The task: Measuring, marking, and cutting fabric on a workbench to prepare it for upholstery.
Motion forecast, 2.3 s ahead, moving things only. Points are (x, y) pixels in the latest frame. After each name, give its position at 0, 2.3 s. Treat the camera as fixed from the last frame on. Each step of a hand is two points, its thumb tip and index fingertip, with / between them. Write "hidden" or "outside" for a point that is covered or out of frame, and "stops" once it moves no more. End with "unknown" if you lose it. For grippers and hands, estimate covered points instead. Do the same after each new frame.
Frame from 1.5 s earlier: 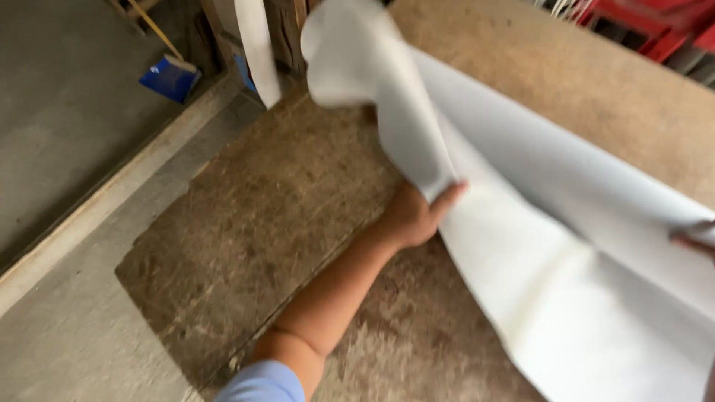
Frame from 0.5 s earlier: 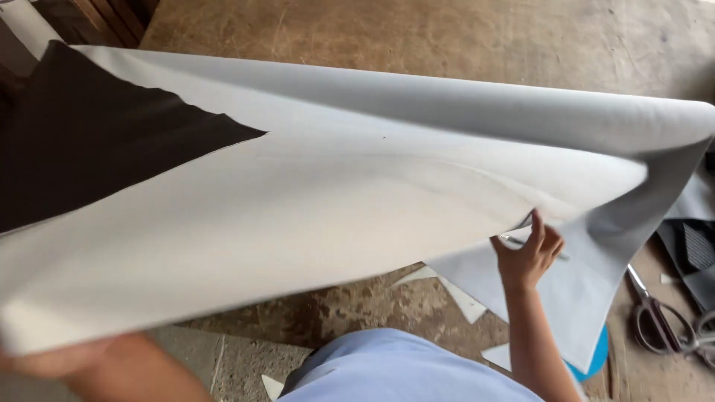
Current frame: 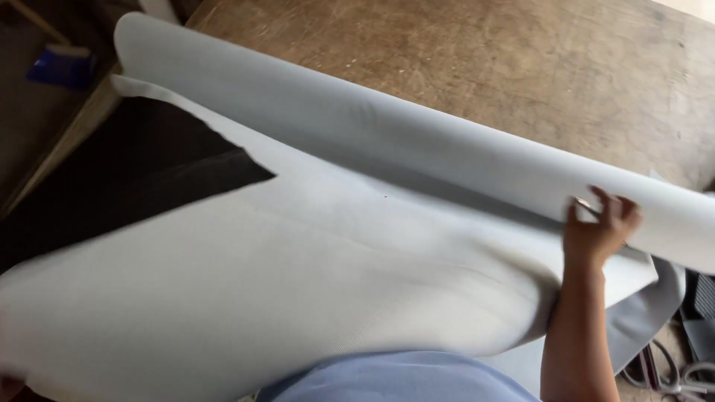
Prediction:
roll of light grey upholstery fabric: (346, 212) (416, 64)
right hand: (579, 204)/(590, 187) (609, 37)/(614, 21)

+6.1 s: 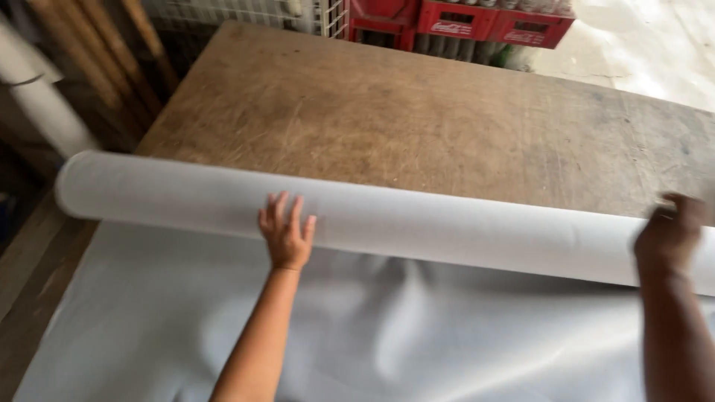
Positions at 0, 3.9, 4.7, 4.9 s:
roll of light grey upholstery fabric: (391, 279) (379, 328) (417, 360) (352, 394)
left hand: (307, 219)/(295, 203) outside outside outside
right hand: (665, 215)/(659, 199) outside outside outside

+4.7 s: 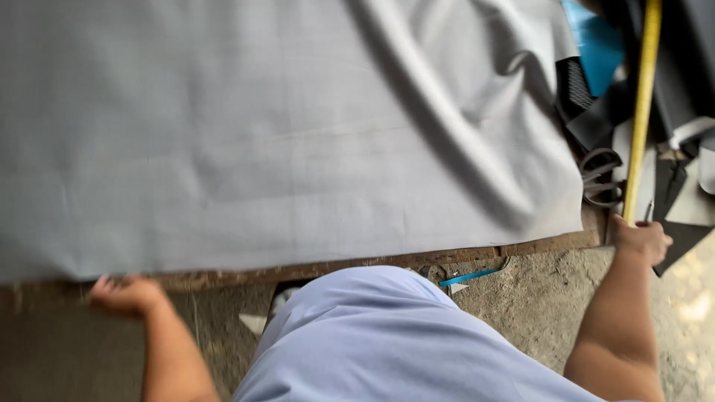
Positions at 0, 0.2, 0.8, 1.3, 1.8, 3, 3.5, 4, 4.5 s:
roll of light grey upholstery fabric: (302, 128) (245, 172) stops
long yellow ruler: (643, 100) (638, 195) (455, 206) (279, 218) (207, 262) (237, 262) stops
black ballpoint pen: (649, 212) (597, 217) (465, 230) (339, 242) (333, 239) (354, 243) (315, 225) (291, 226) (252, 247)
left hand: (123, 281)/(97, 273) (205, 269)/(197, 257) (168, 308)/(168, 304) (164, 317)/(166, 312) (146, 279)/(108, 271) (176, 266)/(115, 266) stops

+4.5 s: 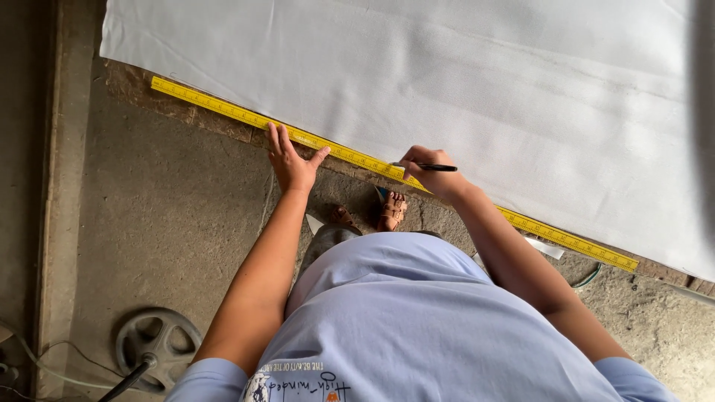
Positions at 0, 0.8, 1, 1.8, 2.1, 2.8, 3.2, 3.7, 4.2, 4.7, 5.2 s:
long yellow ruler: (389, 171) (395, 177) (398, 178) (340, 86) (322, 77) (321, 81) (327, 82) (328, 84) (331, 83) (346, 86) outside
black ballpoint pen: (427, 166) (469, 203) (447, 196) (412, 119) (394, 112) (442, 156) (455, 171) (491, 170) (497, 158) (448, 160) (510, 49)
left hand: (331, 149)/(282, 124) (331, 157)/(294, 133) (296, 136)/(272, 117) (127, 8)/(122, 1) outside (118, 1)/outside outside outside outside outside outside
right hand: (404, 163)/(402, 165) (447, 209)/(454, 194) (432, 206)/(438, 196) (402, 125)/(401, 106) (383, 108)/(384, 98) (438, 128)/(456, 119) (445, 133)/(438, 145) (485, 136)/(470, 149) (486, 135)/(469, 151) (440, 139)/(447, 124) (495, 29)/(509, 12)

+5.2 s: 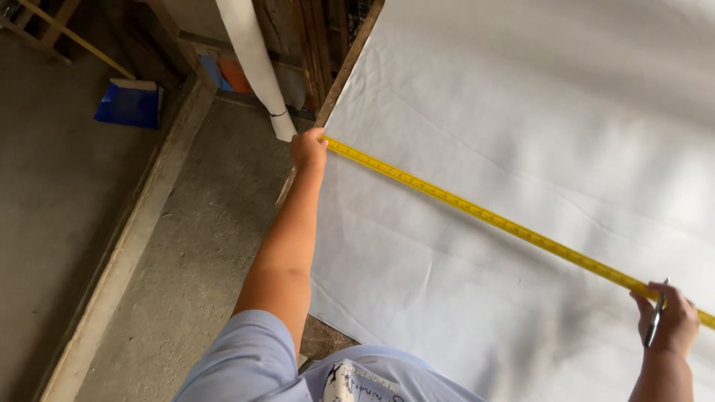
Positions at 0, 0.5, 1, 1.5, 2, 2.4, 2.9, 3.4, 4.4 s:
long yellow ruler: (520, 231) (527, 228) (530, 223) (537, 227) (546, 313) outside outside outside outside
black ballpoint pen: (656, 316) (706, 337) outside (714, 337) outside outside outside outside outside
left hand: (322, 141)/(321, 129) (321, 139)/(307, 120) (321, 136)/(309, 122) (415, 184)/(422, 162) (470, 271)/(457, 266) (486, 398)/(471, 372) (411, 372)/(419, 369) (418, 384)/(425, 370) (432, 372)/(427, 350)
right hand: (632, 290)/(648, 283) (681, 304)/(692, 299) (681, 297)/(679, 295) (700, 304)/(688, 304) outside outside outside outside outside

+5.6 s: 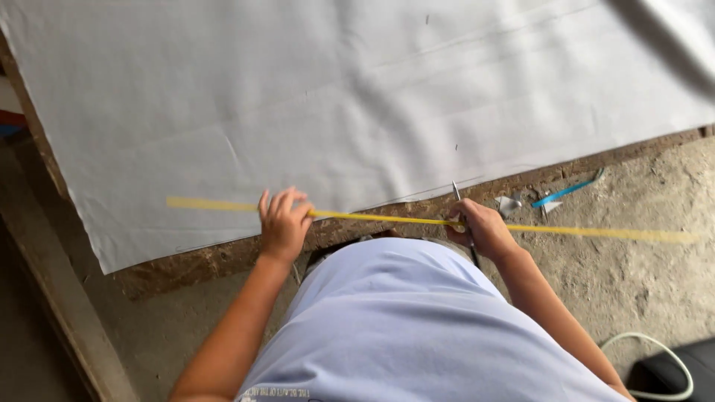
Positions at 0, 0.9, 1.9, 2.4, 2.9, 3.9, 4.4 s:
long yellow ruler: (425, 221) (426, 221) (431, 230) (425, 222) (420, 202) (410, 161) (410, 155)
black ballpoint pen: (465, 221) (464, 331) (483, 331) (444, 100) (485, 150) (449, 261) (477, 259)
left hand: (313, 215)/(308, 214) (413, 157)/(409, 116) (417, 164)/(411, 126) (413, 165)/(407, 125) (405, 150)/(398, 111) (401, 121)/(394, 73) (403, 120)/(394, 75)
right hand: (450, 233)/(453, 214) (443, 302)/(451, 308) (465, 300)/(466, 303) (417, 88)/(416, 94) (480, 123)/(478, 115) (432, 249)/(437, 255) (471, 236)/(463, 231)

